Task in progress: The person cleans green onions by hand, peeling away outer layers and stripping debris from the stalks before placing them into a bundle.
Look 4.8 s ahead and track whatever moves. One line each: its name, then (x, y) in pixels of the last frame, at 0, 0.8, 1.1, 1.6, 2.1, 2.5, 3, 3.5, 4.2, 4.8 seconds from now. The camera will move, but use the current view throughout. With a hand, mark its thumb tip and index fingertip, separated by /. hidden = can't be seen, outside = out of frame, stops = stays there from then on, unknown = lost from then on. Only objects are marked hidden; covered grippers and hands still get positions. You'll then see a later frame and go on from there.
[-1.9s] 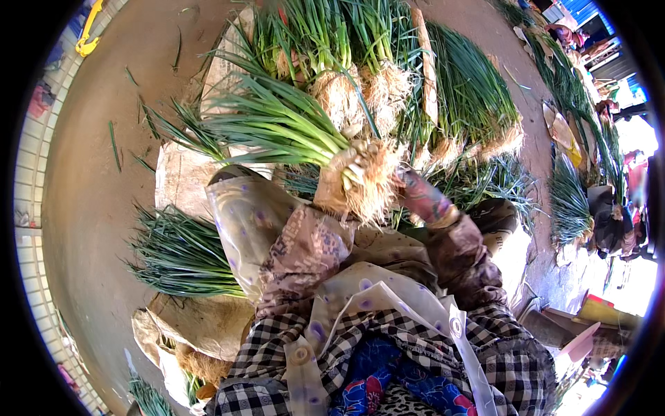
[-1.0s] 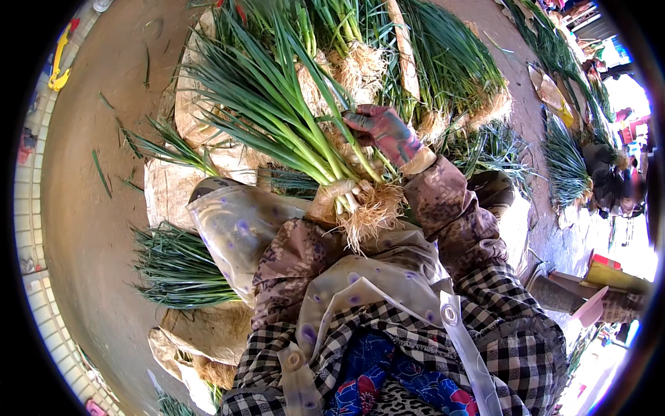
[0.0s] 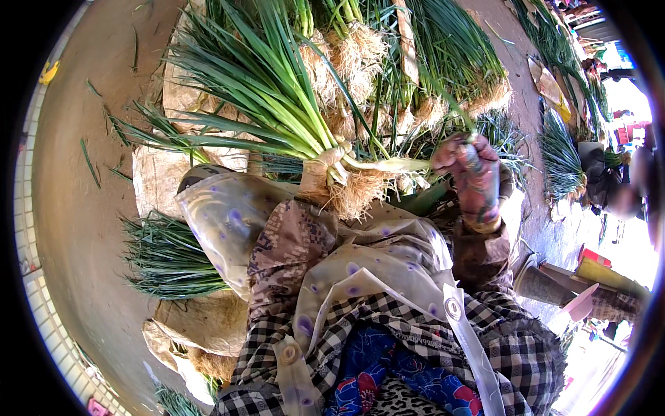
large bunch of green onions: (296, 125) (282, 131) (286, 138) (301, 128) (289, 133) (302, 128) (304, 110) outside (411, 27) (368, 38)
left hand: (343, 143)/(349, 151) (330, 154)/(334, 153) (337, 161)/(338, 151) (351, 161)/(355, 162) (342, 160)/(347, 146) (361, 156)/(371, 147) (404, 160)/(393, 142) (364, 171)/(365, 170) (422, 178)/(421, 174) (378, 80)/(374, 83)
right hand: (465, 150)/(462, 147) (334, 112)/(326, 105) (328, 99)/(324, 103) (345, 115)/(346, 119) (387, 122)/(382, 118) (390, 140)/(381, 127) (340, 131)/(329, 99) (447, 11)/outside (429, 55)/(423, 54) (382, 68)/(371, 54)

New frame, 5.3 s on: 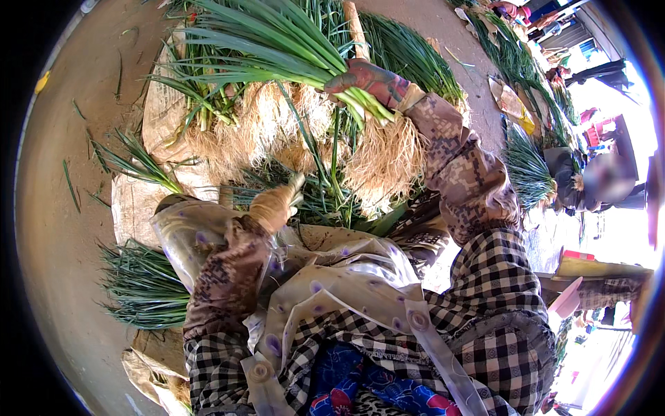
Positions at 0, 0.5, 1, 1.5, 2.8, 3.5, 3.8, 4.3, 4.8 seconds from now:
large bunch of green onions: (317, 68) (299, 107) (320, 75) (272, 27) (184, 36) (261, 16) (316, 62) (272, 27) (79, 244)
left hand: (294, 209)/(297, 181) (301, 98)/(317, 92) (328, 66)/(330, 65) (280, 7)/(279, 10) (187, 18)/(209, 43) outside/(280, 2) (319, 59)/(333, 54) (278, 14)/(296, 10) (79, 245)/(84, 235)
right hand: (330, 80)/(321, 87) (317, 109)/(309, 127) (367, 151)/(363, 141) (423, 112)/(435, 87) (423, 220)/(415, 197) (427, 176)/(421, 156) (391, 133)/(380, 120) (393, 157)/(379, 151) (372, 153)/(358, 153)

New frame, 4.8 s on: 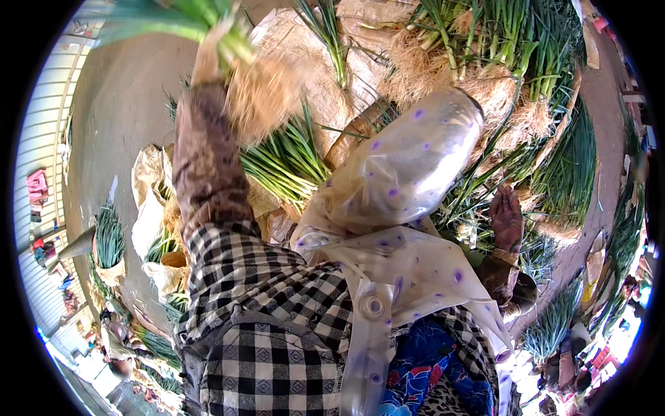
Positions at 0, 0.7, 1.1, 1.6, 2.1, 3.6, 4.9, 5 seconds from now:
large bunch of green onions: (213, 26) (253, 135) (249, 95) (249, 95) hidden hidden hidden hidden
small bunch of green onions: (330, 42) (330, 42) (333, 48) (380, 12) (575, 88) (513, 134) (526, 146) (535, 153)
single thin green onion: hidden hidden hidden hidden hidden (511, 172) (523, 160) (528, 160)
left hand: (211, 28)/(220, 25) (272, 171)/(243, 168) (344, 94)/(326, 85) (407, 37)/(407, 36) (547, 100)/(551, 105) (476, 149)/(478, 142) (487, 157)/(489, 158) (490, 164)/(492, 164)
right hand: (516, 199)/(506, 188) (487, 171)/(477, 163) (481, 180)/(473, 178) (486, 174)/(477, 171) (600, 105)/(593, 85) (462, 209)/(460, 200) (522, 170)/(504, 160) (521, 164)/(503, 157)

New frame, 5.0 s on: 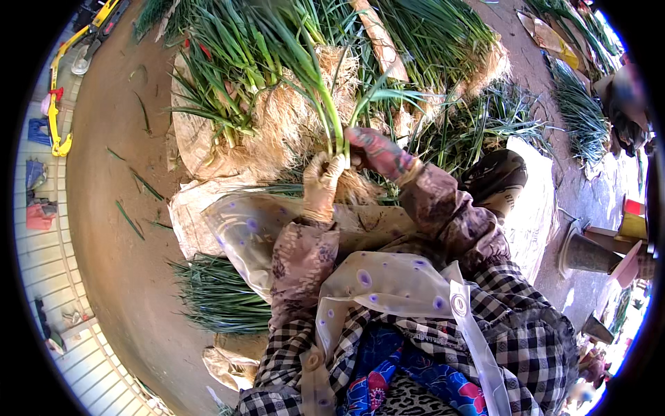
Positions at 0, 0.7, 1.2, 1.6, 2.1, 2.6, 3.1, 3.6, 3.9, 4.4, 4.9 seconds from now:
small bunch of green onions: (332, 120) (321, 111) (281, 147) (272, 157) (279, 150) (298, 154) (284, 159) (282, 119) (247, 135) (183, 121) (206, 115)
single thin green onion: (359, 109) (334, 82) (329, 122) (329, 122) (334, 117) (304, 134) (316, 157) (394, 105) (496, 80) (498, 100) hidden
left hand: (337, 160)/(340, 156) (314, 161)/(304, 137) (311, 163)/(316, 149) (302, 166)/(319, 153) (299, 168)/(314, 154) (306, 180)/(332, 186) (293, 177)/(317, 185) (311, 123)/(324, 126) (279, 137)/(289, 136) (214, 134)/(220, 111) (237, 101)/(252, 82)
right hand: (348, 131)/(338, 142) (334, 137)/(334, 125) (325, 173)/(311, 171) (351, 151)/(345, 151) (338, 137)/(346, 136) (307, 143)/(299, 154) (320, 184)/(322, 186) (372, 140)/(369, 131) (493, 79)/(493, 63) (484, 118)/(484, 118) (388, 121)/(387, 101)

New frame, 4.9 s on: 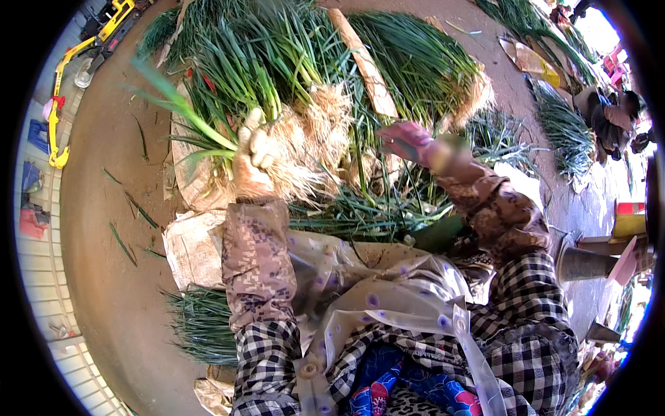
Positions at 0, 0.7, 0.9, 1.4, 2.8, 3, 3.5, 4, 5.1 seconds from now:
small bunch of green onions: (213, 137) (253, 145) (272, 152) (294, 152) hidden (277, 168) (283, 158) (280, 153) (296, 168)
left hand: (244, 126)/(259, 109) (281, 144)/(291, 137) (297, 151)/(307, 144) (340, 168)/(344, 161) (319, 180)/(322, 171) (306, 192)/(308, 182) (315, 188)/(313, 177) (305, 188)/(305, 175) (314, 191)/(311, 173)
right hand: (384, 153)/(383, 133) (337, 106)/(337, 99) (321, 178)/(319, 172) (315, 120)/(324, 116) (312, 111)/(316, 103) (298, 110)/(301, 107) (310, 129)/(306, 127) (322, 253)/(326, 252) (325, 204)/(326, 203)

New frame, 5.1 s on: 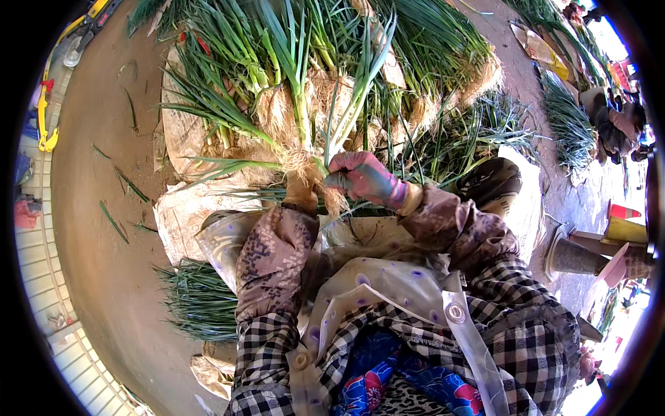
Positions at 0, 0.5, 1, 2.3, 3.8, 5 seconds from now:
left hand: (316, 165)/(313, 146) (314, 160)/(309, 141) (311, 165)/(307, 146) (311, 156)/(314, 150) (326, 178)/(326, 168) (318, 181)/(316, 175)
right hand: (330, 181)/(331, 180) (391, 203)/(389, 198) (318, 172)/(309, 164) (321, 90)/(323, 91) (298, 146)/(318, 139) (328, 153)/(317, 147)

